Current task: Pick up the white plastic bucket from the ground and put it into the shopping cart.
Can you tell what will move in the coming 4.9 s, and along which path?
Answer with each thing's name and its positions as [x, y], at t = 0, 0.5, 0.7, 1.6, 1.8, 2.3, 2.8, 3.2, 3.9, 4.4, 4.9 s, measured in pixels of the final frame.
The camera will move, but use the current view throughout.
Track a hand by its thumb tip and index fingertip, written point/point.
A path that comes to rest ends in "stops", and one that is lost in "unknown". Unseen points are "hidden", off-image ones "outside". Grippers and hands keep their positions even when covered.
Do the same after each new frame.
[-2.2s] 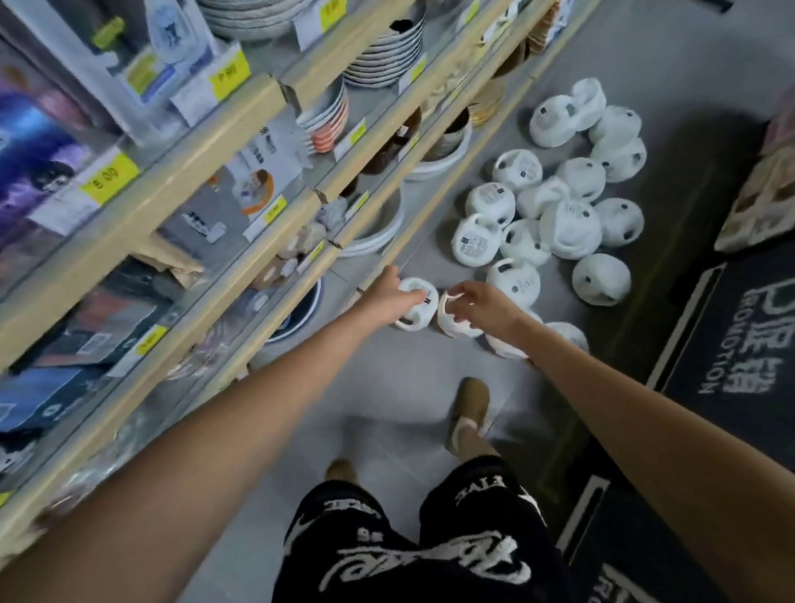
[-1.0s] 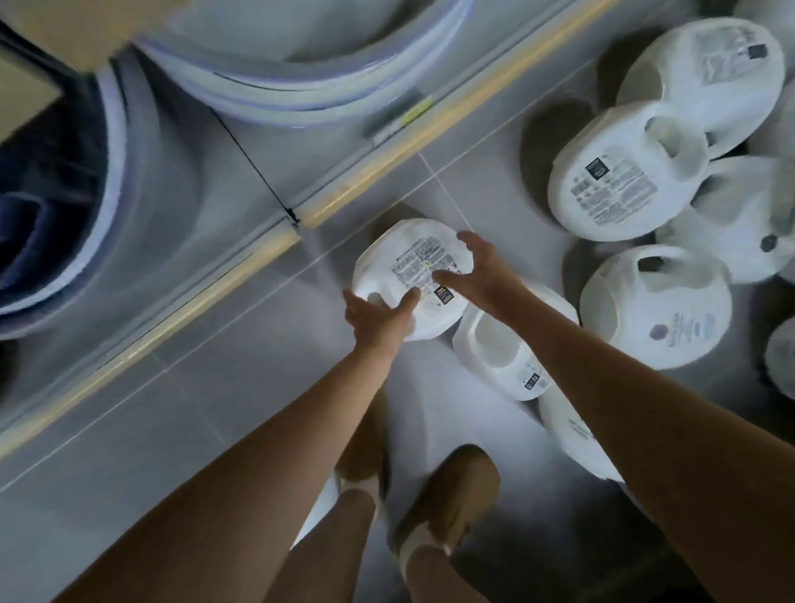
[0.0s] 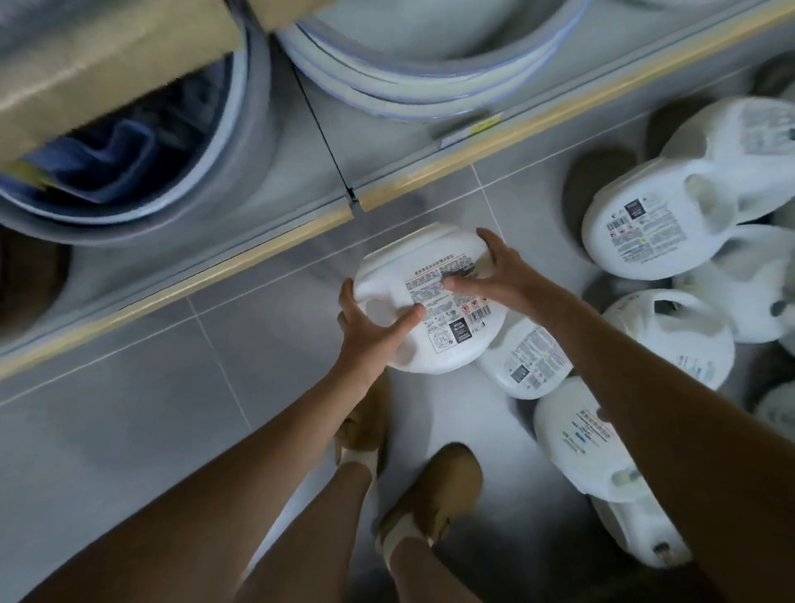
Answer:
white plastic detergent bucket: [430, 298] [408, 552] hidden hidden hidden hidden hidden hidden outside outside outside
left hand: [425, 310]/[358, 280] outside/[106, 472] unknown
right hand: [439, 287]/[466, 235] outside/[552, 375] unknown

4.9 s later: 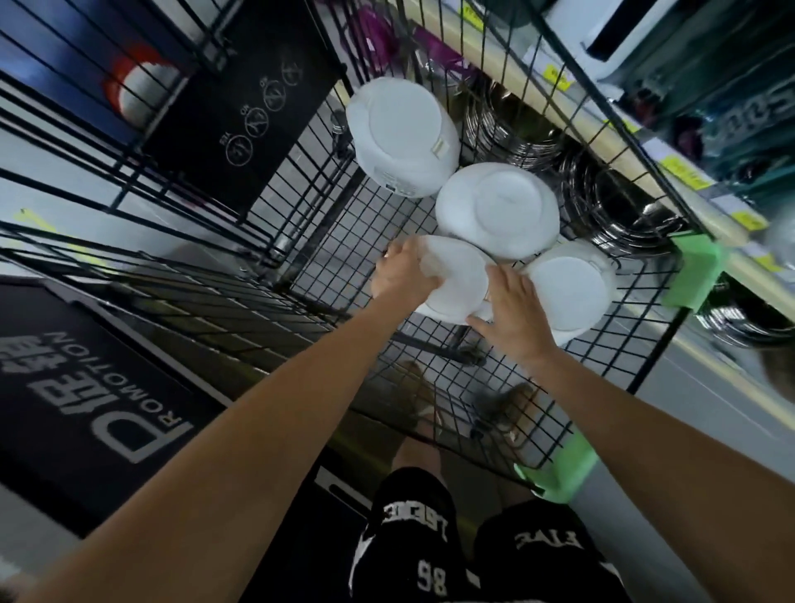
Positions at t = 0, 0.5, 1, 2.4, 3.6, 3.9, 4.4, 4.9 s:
left hand: [438, 280]/[414, 243] [491, 328]/[460, 271] outside outside outside outside outside outside
right hand: [469, 321]/[488, 264] [545, 356]/[568, 305] outside outside outside outside outside outside

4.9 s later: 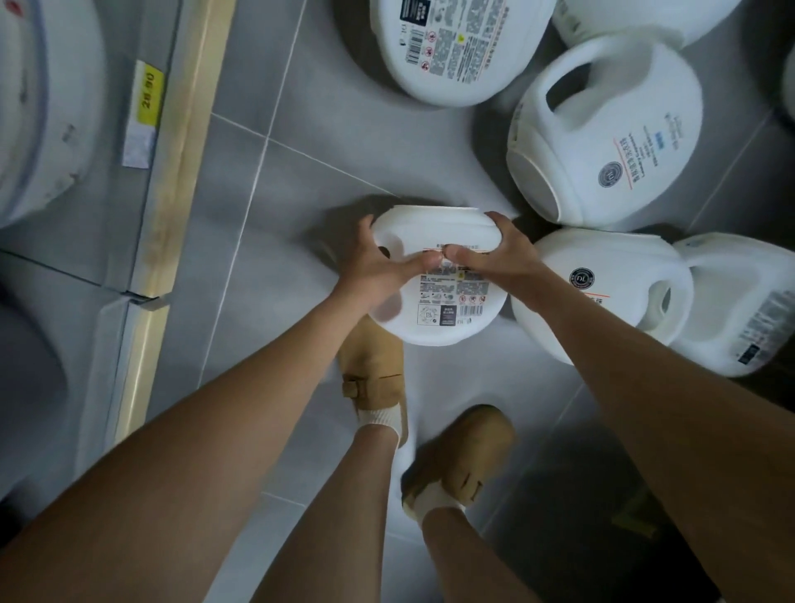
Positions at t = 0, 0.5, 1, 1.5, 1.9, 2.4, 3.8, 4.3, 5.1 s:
white plastic detergent bucket: [437, 275] [444, 326] hidden hidden hidden hidden outside outside outside
left hand: [439, 256]/[372, 214] [452, 297]/[329, 214] unknown
right hand: [446, 251]/[467, 223] [466, 290]/[508, 231] unknown

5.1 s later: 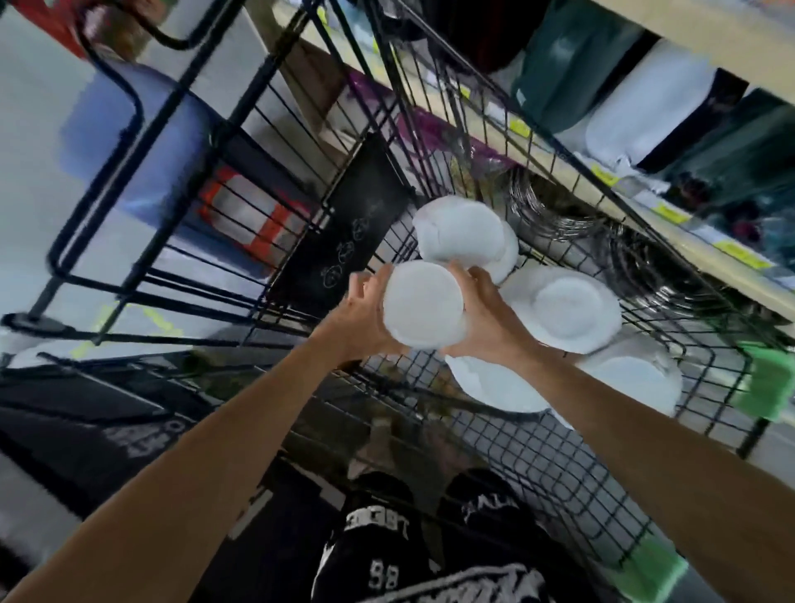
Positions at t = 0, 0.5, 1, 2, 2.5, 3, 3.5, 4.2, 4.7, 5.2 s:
white plastic detergent bucket: [425, 307] [418, 283] [408, 290] hidden hidden hidden hidden hidden hidden hidden
left hand: [409, 351]/[390, 266] [410, 338]/[414, 267] [411, 321]/[415, 267] outside outside outside outside outside outside outside
right hand: [440, 354]/[445, 259] [439, 348]/[460, 274] [439, 328]/[466, 279] outside outside outside outside outside outside outside

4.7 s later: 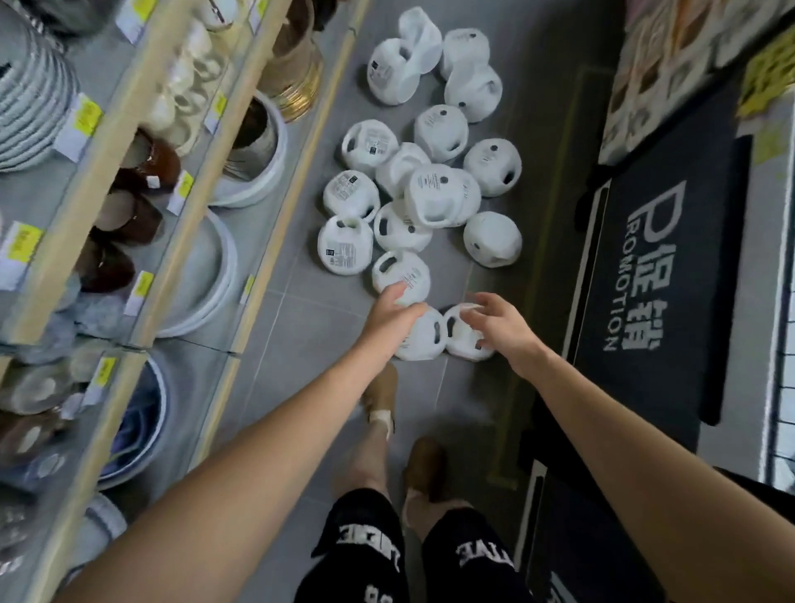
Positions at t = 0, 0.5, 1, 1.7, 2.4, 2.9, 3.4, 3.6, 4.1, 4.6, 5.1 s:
white plastic detergent bucket: [421, 333] [421, 333] [415, 334] [410, 339] [382, 337] [311, 476] outside outside outside outside outside
left hand: [424, 304]/[408, 285] [419, 308]/[392, 297] [414, 315]/[392, 311] [400, 322]/[388, 321] [357, 332]/[342, 314] [253, 496]/[210, 470] outside unknown
right hand: [460, 311]/[469, 296] [433, 306]/[445, 296] [411, 318]/[435, 305] [405, 322]/[421, 310] [373, 316]/[387, 284] [291, 447]/[284, 394] outside outside unknown

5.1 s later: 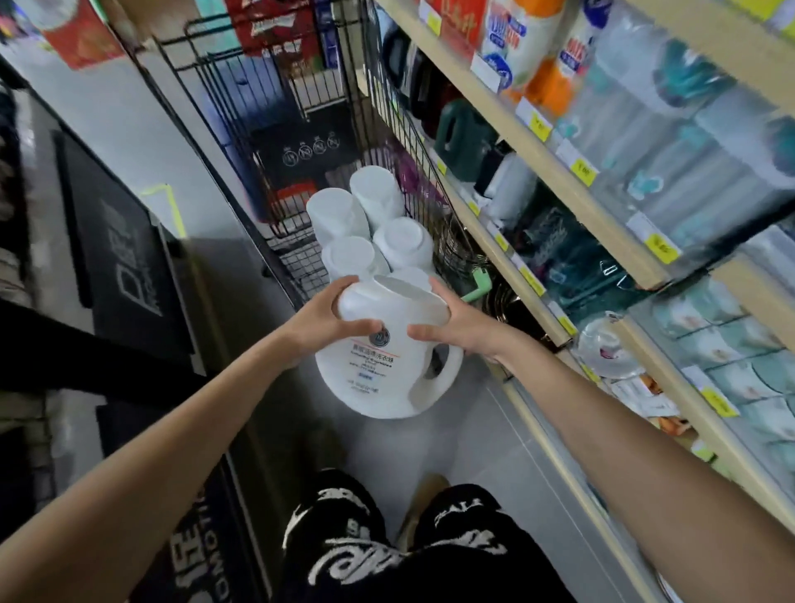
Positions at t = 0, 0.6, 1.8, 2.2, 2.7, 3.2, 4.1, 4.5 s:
white plastic detergent bucket: [388, 347] [356, 296] [351, 335] [350, 341] [350, 341] hidden hidden hidden
left hand: [382, 326]/[363, 281] [354, 246]/[349, 238] [349, 312]/[348, 295] [363, 291]/[365, 277] [541, 374]/[554, 348] outside unknown
right hand: [398, 333]/[424, 278] [346, 289]/[387, 251] [346, 345]/[365, 305] [375, 305]/[394, 297] [546, 436]/[566, 429] outside outside unknown

